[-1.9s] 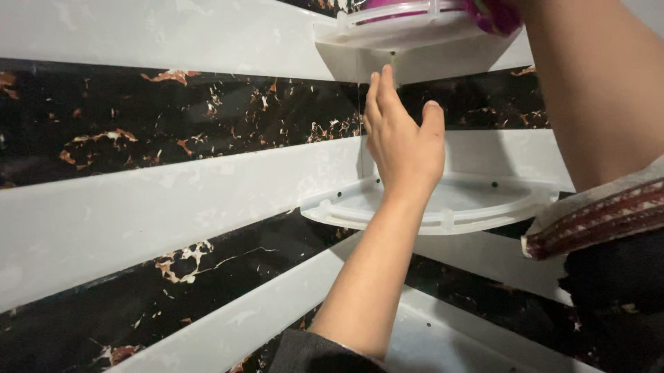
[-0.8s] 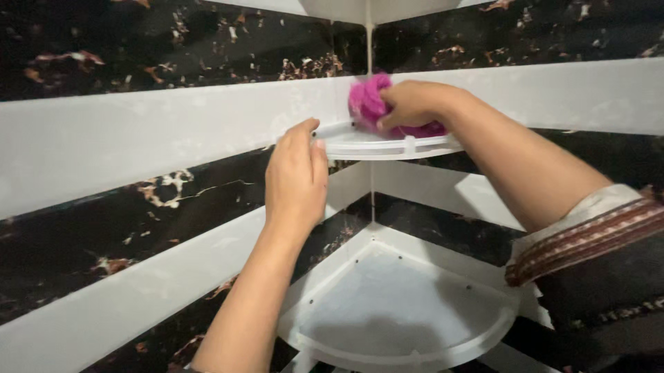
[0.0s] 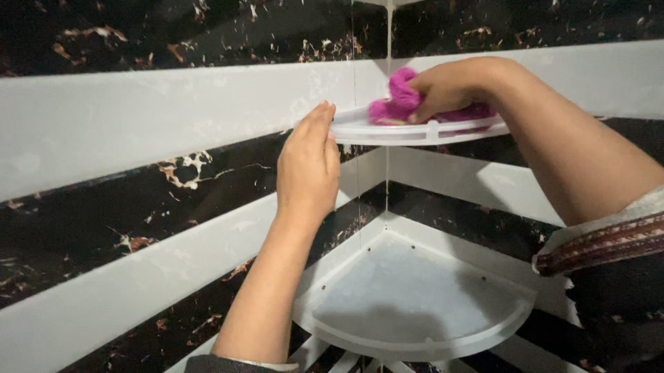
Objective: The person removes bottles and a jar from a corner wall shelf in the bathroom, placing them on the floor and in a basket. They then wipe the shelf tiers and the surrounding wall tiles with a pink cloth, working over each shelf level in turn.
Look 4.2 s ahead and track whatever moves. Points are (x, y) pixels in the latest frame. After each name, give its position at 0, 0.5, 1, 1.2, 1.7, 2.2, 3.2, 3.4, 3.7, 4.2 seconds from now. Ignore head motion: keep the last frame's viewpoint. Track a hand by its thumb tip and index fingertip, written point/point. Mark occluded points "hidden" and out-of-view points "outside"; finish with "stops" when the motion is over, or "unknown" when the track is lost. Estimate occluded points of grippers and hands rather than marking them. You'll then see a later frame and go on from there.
pink cloth: (403, 102) (416, 83) (404, 86) (403, 84) (410, 81) (416, 81) (419, 82) (421, 83) (422, 80) (400, 87)
left hand: (327, 134)/(330, 106) (336, 123)/(330, 106) (332, 122)/(326, 105) (351, 110)/(332, 110) (373, 100)/(363, 66) (383, 104)/(373, 87) (390, 106)/(380, 102) (388, 102)/(381, 94) (381, 101)/(375, 74) (380, 106)/(377, 67)
right hand: (415, 124)/(415, 114) (429, 106)/(425, 94) (420, 111)/(404, 98) (400, 111)/(387, 102) (414, 111)/(413, 98) (423, 110)/(421, 97) (416, 114)/(410, 108) (435, 110)/(434, 98) (432, 111)/(426, 100) (412, 108)/(404, 99)

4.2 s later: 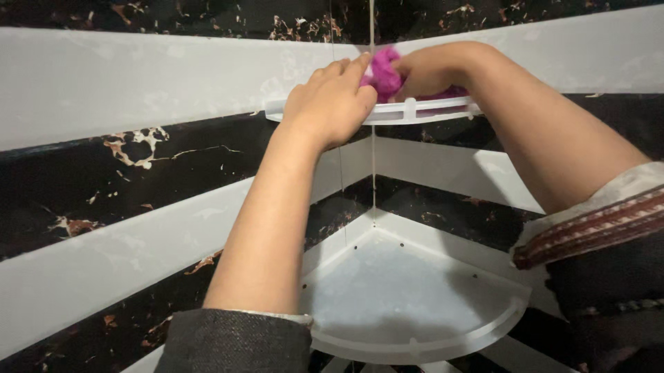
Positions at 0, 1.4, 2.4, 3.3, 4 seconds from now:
pink cloth: (386, 77) (430, 67) (389, 52) (353, 84) (350, 82)
left hand: (363, 92)/(359, 53) (361, 94)/(365, 100) (328, 91)/(304, 46) (321, 92)/(291, 36) (322, 92)/(295, 40)
right hand: (398, 98)/(390, 90) (449, 90)/(450, 66) (398, 77)/(397, 60) (382, 105)/(372, 105) (374, 109)/(367, 110)

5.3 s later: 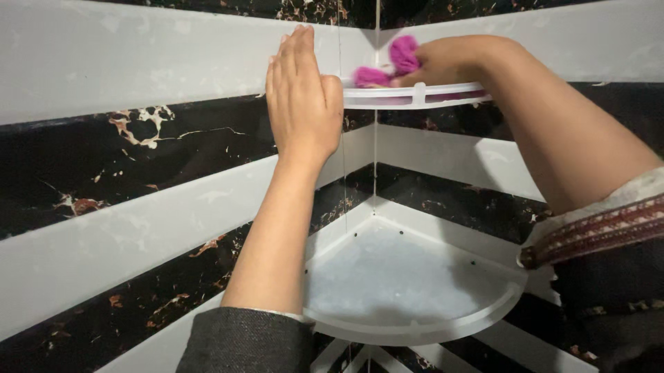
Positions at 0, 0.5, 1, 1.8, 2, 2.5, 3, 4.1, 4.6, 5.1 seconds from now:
pink cloth: (399, 64) (381, 58) (371, 52) (388, 53) (335, 56) (367, 42) (370, 43) (417, 57) (411, 41) (430, 49)
left hand: (323, 77)/(304, 30) (323, 75)/(308, 32) (325, 75)/(315, 40) (324, 77)/(311, 36) (324, 76)/(305, 26) (326, 77)/(308, 26) (326, 78)/(308, 26) (397, 67)/(386, 40) (400, 71)/(391, 60) (400, 71)/(392, 69)
right hand: (393, 88)/(406, 82) (371, 84)/(377, 83) (362, 90)/(359, 88) (394, 85)/(387, 67) (351, 86)/(340, 71) (373, 68)/(352, 56) (369, 67)/(345, 50) (448, 68)/(436, 62) (442, 53)/(431, 45) unknown

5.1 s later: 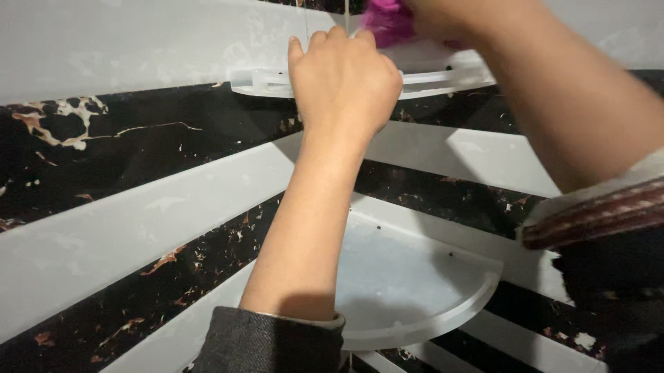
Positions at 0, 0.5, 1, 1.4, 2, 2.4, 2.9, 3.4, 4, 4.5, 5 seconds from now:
pink cloth: (399, 36) (419, 45) (410, 37) (389, 27) (392, 27) (438, 35) (415, 40) (396, 34) (404, 27) outside (450, 5)
left hand: (371, 57)/(362, 56) (371, 61)/(365, 63) (368, 61)/(362, 61) (369, 62)/(361, 63) (369, 61)/(361, 66) (366, 61)/(360, 67) (367, 60)/(359, 66) (367, 60)/(360, 68) stops

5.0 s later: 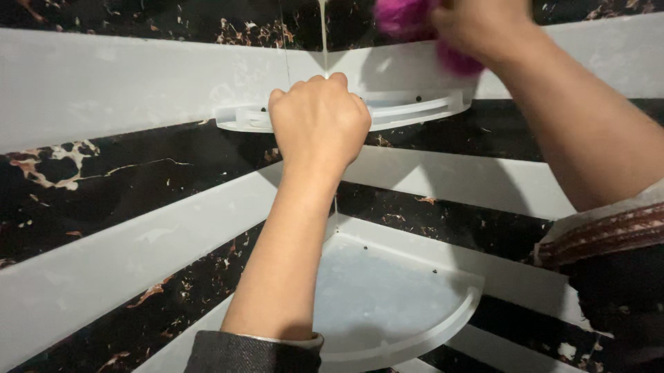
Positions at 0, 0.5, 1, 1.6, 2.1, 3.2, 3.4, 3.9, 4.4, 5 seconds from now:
pink cloth: (419, 41) (390, 51) (347, 49) (368, 56) (367, 39) (418, 47) (458, 101) (470, 120) (386, 136) (371, 141)
left hand: (342, 96)/(337, 104) (343, 95)/(337, 102) (343, 95)/(338, 102) (344, 96)/(339, 102) (344, 97)/(338, 104) (342, 94)/(334, 98) (344, 92)/(336, 94) (327, 141)/(314, 94) (329, 147)/(313, 104) (324, 151)/(315, 104)

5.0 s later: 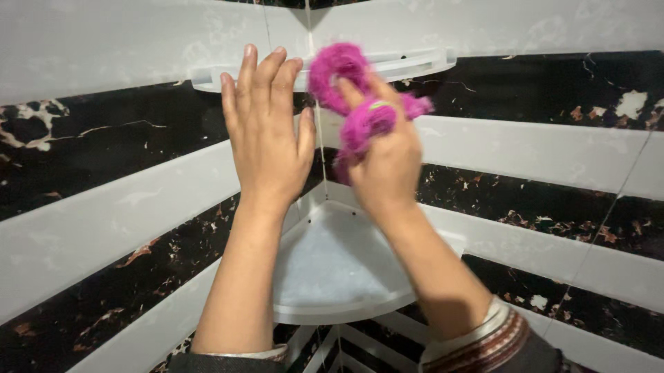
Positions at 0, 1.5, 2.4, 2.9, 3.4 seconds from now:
pink cloth: (355, 102) (328, 92) (355, 97) (265, 97) (261, 99)
left hand: (307, 114)/(296, 63) (242, 148)/(217, 77) (241, 158)/(218, 86) (235, 156)/(221, 103) (242, 159)/(231, 103)
right hand: (360, 132)/(356, 87) (341, 137)/(308, 72) (352, 116)/(339, 71) (290, 133)/(252, 77) (267, 129)/(243, 78)

